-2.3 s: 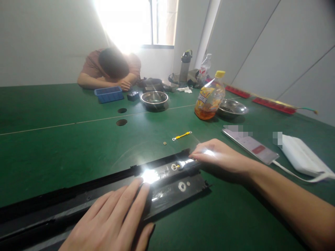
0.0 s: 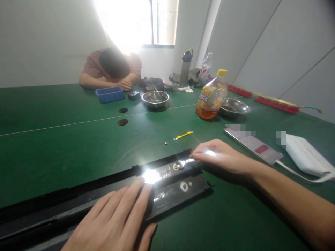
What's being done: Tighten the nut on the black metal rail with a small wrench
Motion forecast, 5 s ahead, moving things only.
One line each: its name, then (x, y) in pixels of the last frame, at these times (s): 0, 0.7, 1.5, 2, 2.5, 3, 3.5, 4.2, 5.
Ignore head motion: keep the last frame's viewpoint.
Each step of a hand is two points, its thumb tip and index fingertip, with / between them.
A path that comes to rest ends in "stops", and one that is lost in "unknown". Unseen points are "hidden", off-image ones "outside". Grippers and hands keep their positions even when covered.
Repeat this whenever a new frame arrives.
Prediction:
small silver wrench: (195, 158) (195, 157) (197, 157) (195, 155) (188, 159) (195, 153) stops
right hand: (191, 157)/(191, 161) (192, 156)/(191, 160) (193, 156)/(191, 160) (197, 148)/(195, 153) (192, 146)/(203, 160) (199, 136)/(208, 154) (197, 139)/(207, 158) stops

